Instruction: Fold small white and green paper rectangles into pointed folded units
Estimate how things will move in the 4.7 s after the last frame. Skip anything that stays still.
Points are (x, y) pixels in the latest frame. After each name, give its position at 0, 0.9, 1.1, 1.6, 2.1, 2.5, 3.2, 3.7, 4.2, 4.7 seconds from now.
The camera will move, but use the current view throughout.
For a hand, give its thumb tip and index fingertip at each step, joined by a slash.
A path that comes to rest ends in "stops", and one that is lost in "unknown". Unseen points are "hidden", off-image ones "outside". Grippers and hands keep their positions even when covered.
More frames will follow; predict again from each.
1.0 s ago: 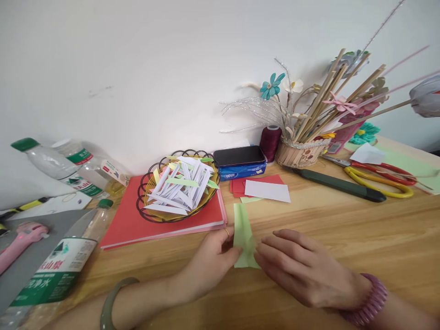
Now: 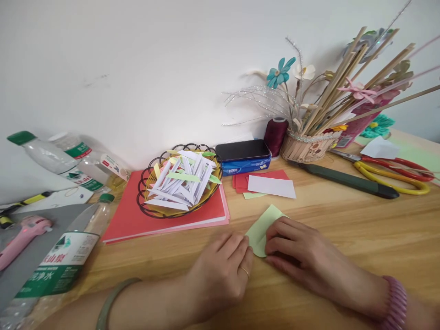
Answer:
light green paper rectangle: (265, 230) (265, 228) (265, 228) (265, 228) (270, 230) (272, 232) (287, 251) (288, 264) (285, 278) (278, 275)
left hand: (248, 264)/(254, 250) (251, 263)/(256, 249) (253, 264)/(258, 250) (253, 266)/(257, 250) (254, 264)/(258, 249) (251, 271)/(255, 251) (256, 262)/(261, 247) (255, 259)/(261, 249) (250, 248)/(258, 243) (250, 249)/(255, 246)
right hand: (270, 253)/(268, 259) (266, 241)/(270, 252) (266, 242)/(270, 252) (267, 241)/(271, 251) (292, 276)/(264, 257) (301, 275)/(269, 255) (306, 310)/(269, 286) (277, 234)/(274, 234) (276, 237)/(273, 248) (277, 244)/(266, 246)

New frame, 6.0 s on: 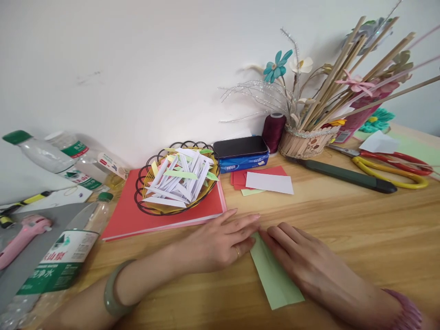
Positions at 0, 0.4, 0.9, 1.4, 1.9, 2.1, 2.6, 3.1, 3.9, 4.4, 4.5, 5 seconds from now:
light green paper rectangle: (274, 270) (275, 269) (275, 268) (275, 268) (274, 268) (274, 268) (273, 267) (273, 267) (270, 259) (268, 236) (267, 234) (266, 233)
left hand: (249, 248)/(258, 240) (245, 247)/(254, 242) (245, 246)/(256, 242) (242, 243)/(255, 240) (244, 246)/(254, 240) (246, 247)/(258, 238) (251, 242)/(260, 233) (250, 243)/(259, 234) (248, 241)/(260, 231) (260, 260)/(262, 259) (260, 263)/(262, 261) (259, 267)/(255, 269)
right hand: (281, 250)/(267, 246) (274, 234)/(262, 233) (269, 230)/(266, 235) (282, 250)/(265, 240) (276, 252)/(262, 245) (276, 250)/(262, 245) (275, 241)/(261, 238) (279, 245)/(261, 243) (293, 275)/(285, 287) (279, 254)/(279, 263) (278, 252)/(279, 261) (277, 247)/(277, 256)

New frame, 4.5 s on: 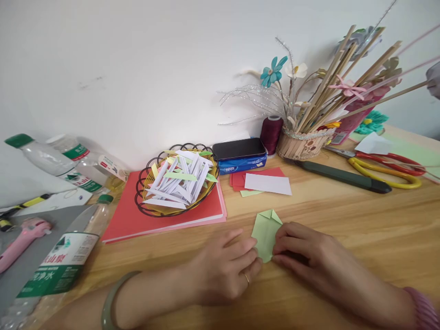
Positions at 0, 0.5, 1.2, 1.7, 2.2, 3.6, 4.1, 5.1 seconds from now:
light green paper rectangle: (266, 235) (265, 233) (265, 233) (276, 244) (272, 261) (271, 266) (271, 265) (269, 235)
left hand: (258, 263)/(261, 261) (258, 267)/(255, 270) (264, 266)/(260, 264) (253, 252)/(252, 248) (254, 248)/(255, 247) (253, 247)/(257, 240) (247, 247)/(254, 244) (247, 244)/(255, 242)
right hand: (276, 252)/(278, 262) (276, 247)/(276, 256) (279, 246)/(276, 253) (294, 282)/(266, 270) (280, 248)/(272, 251) (272, 250)/(261, 246) (284, 256)/(272, 255) (298, 256)/(273, 251)

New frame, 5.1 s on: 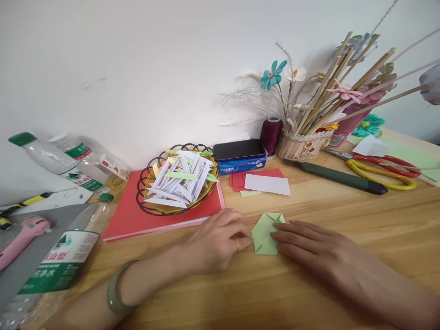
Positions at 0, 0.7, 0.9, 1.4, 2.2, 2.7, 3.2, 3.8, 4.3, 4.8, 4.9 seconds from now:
light green paper rectangle: (268, 234) (266, 228) (266, 226) (265, 225) (264, 224) (263, 225) (264, 225) (264, 225) (267, 227) (260, 233) (260, 233)
left hand: (246, 243)/(255, 241) (254, 255)/(261, 248) (251, 254)/(263, 247) (251, 256)/(261, 247) (254, 256)/(263, 249) (255, 261)/(263, 252) (255, 261)/(265, 252) (256, 261)/(264, 252) (257, 258)/(262, 251) (245, 243)/(240, 247) (245, 242)/(240, 246)
right hand: (296, 254)/(272, 250) (272, 245)/(274, 255) (273, 243)/(273, 252) (274, 240)/(277, 251) (274, 238)/(276, 248) (272, 238)/(276, 247) (270, 237)/(272, 244) (272, 239)/(276, 242) (282, 234)/(279, 232) (289, 244)/(272, 238) (288, 243)/(273, 239)

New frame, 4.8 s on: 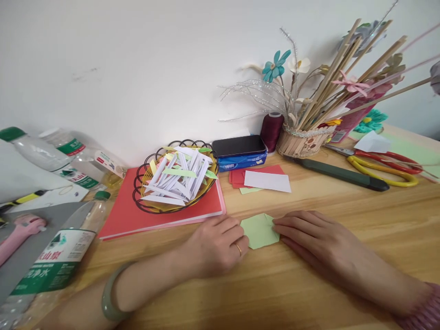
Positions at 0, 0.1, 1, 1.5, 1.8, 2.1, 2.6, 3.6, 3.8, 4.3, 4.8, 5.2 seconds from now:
left hand: (245, 241)/(240, 244) (245, 240)/(240, 243) (243, 236)/(242, 244) (245, 235)/(243, 242) (246, 235)/(243, 240) (244, 236)/(242, 240) (243, 231)/(242, 239) (241, 233)/(244, 234) (256, 242)/(257, 240) (239, 255)/(241, 249) (238, 246)/(238, 247) (248, 240)/(258, 228)
right hand: (289, 241)/(272, 235) (289, 241)/(273, 236) (284, 236)/(276, 240) (278, 232)/(281, 242) (278, 234)/(280, 242) (277, 231)/(279, 241) (278, 223)/(280, 237) (297, 246)/(272, 247) (303, 256)/(273, 249) (306, 262)/(274, 245) (312, 267)/(282, 247) (300, 297)/(265, 278)

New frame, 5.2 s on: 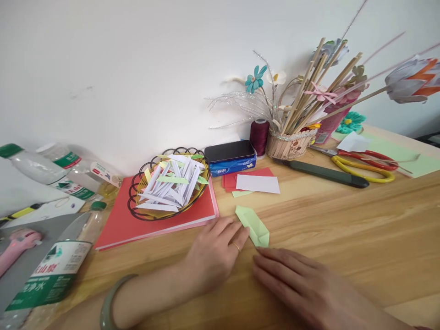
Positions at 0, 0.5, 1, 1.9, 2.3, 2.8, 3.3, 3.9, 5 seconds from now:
light green paper rectangle: (253, 226) (253, 248) (255, 239) (258, 234) (257, 234) (256, 234) (253, 233) (253, 232) (258, 234)
left hand: (239, 241)/(249, 229) (241, 243)/(248, 241) (242, 241)/(243, 244) (245, 240)/(248, 244) (245, 238)/(244, 245) (241, 235)/(241, 241) (238, 234)/(240, 236) (237, 254)/(244, 238) (244, 262)/(255, 250)
right hand: (284, 291)/(254, 277) (273, 234)/(248, 224) (277, 243)/(265, 240) (278, 238)/(277, 246) (275, 231)/(275, 240) (274, 227)/(277, 238) (264, 265)/(244, 240) (266, 270)/(246, 239) (280, 272)/(260, 244)

